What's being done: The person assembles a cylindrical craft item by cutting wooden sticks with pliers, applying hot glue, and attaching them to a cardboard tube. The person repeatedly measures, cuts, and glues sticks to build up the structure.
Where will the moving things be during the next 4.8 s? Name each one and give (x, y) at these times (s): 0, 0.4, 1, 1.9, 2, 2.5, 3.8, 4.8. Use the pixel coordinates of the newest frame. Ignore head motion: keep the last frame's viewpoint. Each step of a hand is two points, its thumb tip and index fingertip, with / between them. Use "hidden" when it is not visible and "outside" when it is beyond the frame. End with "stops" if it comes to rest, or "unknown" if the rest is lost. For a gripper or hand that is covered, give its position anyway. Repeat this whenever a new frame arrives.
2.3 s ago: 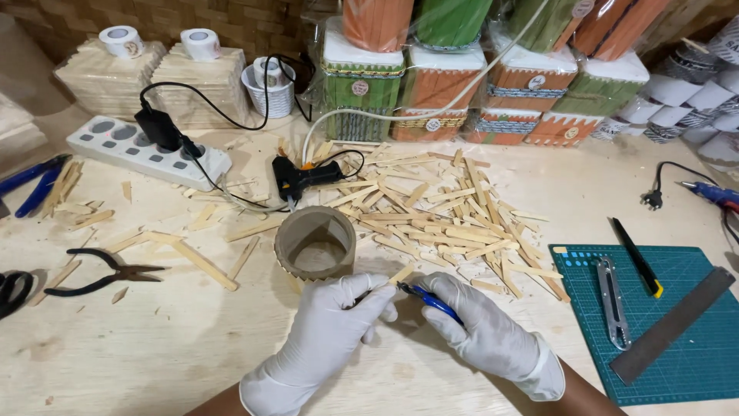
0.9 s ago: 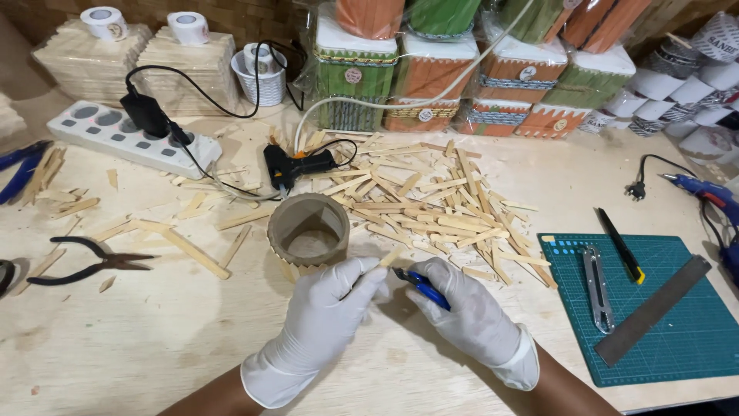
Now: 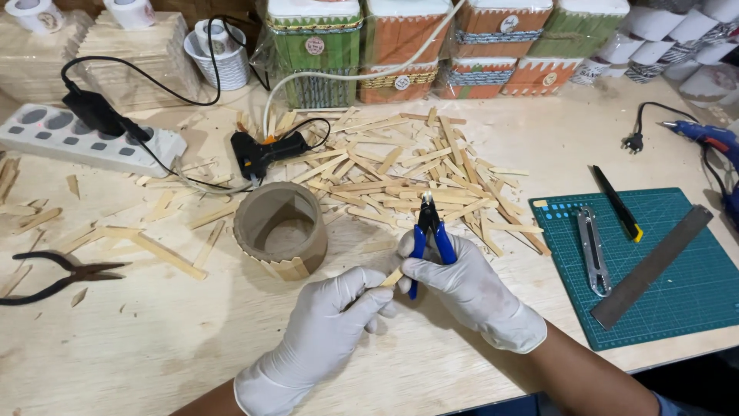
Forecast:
blue-handled cutting pliers: (430, 232) (424, 233) (399, 323) (436, 249) (401, 322) (432, 225) (406, 252) (406, 252)
wooden craft stick: (390, 278) (392, 282) (374, 285) (382, 274) (377, 276) (385, 265) (383, 259) (405, 295)
black and yellow utility knife: (617, 203) (617, 203) (617, 203) (617, 203) (617, 203) (617, 203) (644, 207) (467, 334)
left hand: (389, 292)/(391, 291) (391, 291)/(393, 294) (375, 294)/(376, 304) (381, 284)/(378, 293) (372, 291)/(372, 292) (385, 276)/(389, 280) (370, 272)/(375, 274) (387, 300)/(382, 310)
right hand: (403, 265)/(400, 252) (398, 268)/(398, 256) (365, 329)/(379, 301) (396, 273)/(406, 262) (372, 311)/(381, 297) (395, 251)/(406, 239) (638, 214)/(648, 214) (477, 357)/(467, 364)

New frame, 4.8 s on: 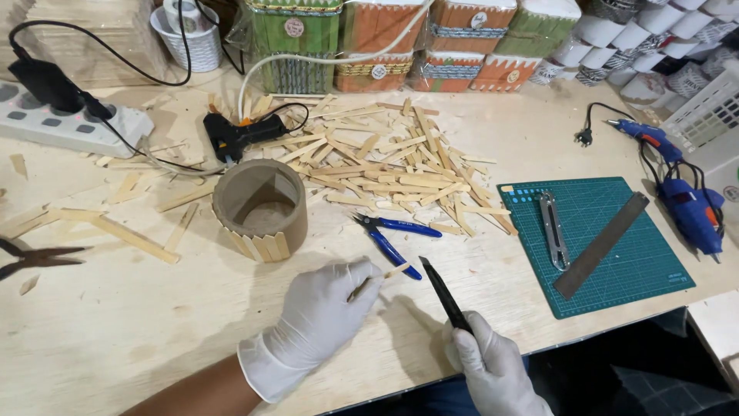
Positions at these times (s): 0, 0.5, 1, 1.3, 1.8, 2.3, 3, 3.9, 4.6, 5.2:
wooden craft stick: (390, 273) (379, 280) (376, 280) (377, 279) (379, 278) (377, 277) (384, 277) (394, 275) (398, 277) (407, 283)
black and yellow utility knife: (450, 306) (439, 325) (423, 324) (423, 322) (419, 320) (417, 318) (423, 316) (437, 319) (442, 323) (444, 327)
left hand: (373, 278)/(368, 288) (371, 288)/(366, 299) (372, 290)/(368, 297) (372, 289)/(368, 298) (372, 288)/(369, 298) (367, 288)/(368, 297) (374, 290)/(371, 289) (383, 290)/(383, 294) (384, 286)/(383, 296) (393, 291)/(397, 304)
right hand: (457, 332)/(447, 340) (447, 348)/(455, 349) (429, 343)/(439, 343) (431, 342)/(435, 333) (417, 338)/(434, 344) (415, 337)/(429, 338) (427, 342)/(432, 328) (445, 339)/(445, 322) (448, 339)/(451, 320) (444, 341)/(458, 318)

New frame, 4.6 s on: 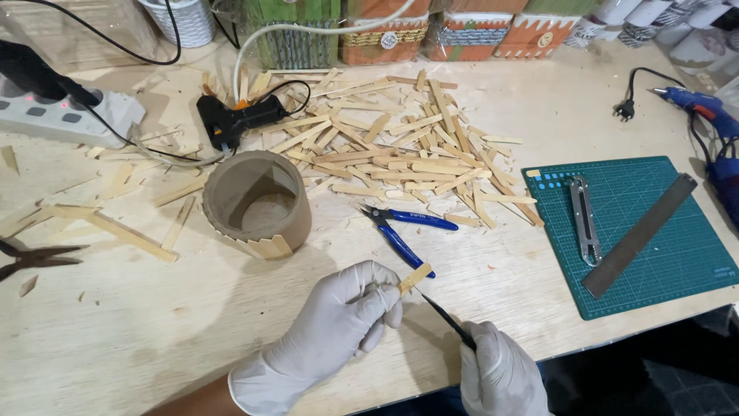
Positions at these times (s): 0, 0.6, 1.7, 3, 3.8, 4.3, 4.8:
wooden craft stick: (411, 280) (421, 288) (406, 272) (388, 239) (387, 259) (392, 266) (399, 263)
black and yellow utility knife: (460, 330) (462, 333) (479, 324) (492, 226) stops
left hand: (396, 290)/(395, 301) (406, 296)/(410, 311) (389, 288)/(393, 298) (377, 257)/(371, 240) (378, 261)/(384, 253) (382, 270)/(380, 289) (386, 269)/(399, 282)
right hand: (466, 345)/(470, 323) (461, 344)/(478, 322) (492, 343)/(472, 354) (393, 244)/(410, 244) (393, 250)/(397, 255) (404, 235)/(403, 253) (411, 246)/(407, 237)

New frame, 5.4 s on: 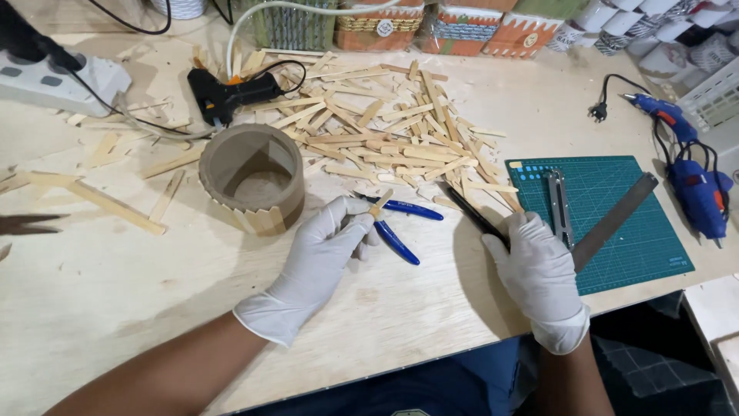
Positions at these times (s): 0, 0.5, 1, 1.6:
wooden craft stick: (379, 206) (372, 213) (381, 225) (374, 216)
black and yellow utility knife: (480, 220) (450, 266) (456, 273) (462, 258)
left hand: (370, 217)/(377, 212) (364, 226)/(370, 228) (369, 236)/(375, 237) (365, 230)/(370, 237)
right hand: (486, 239)/(510, 232) (464, 285)/(439, 276) (475, 281)/(443, 269) (465, 265)/(451, 248)

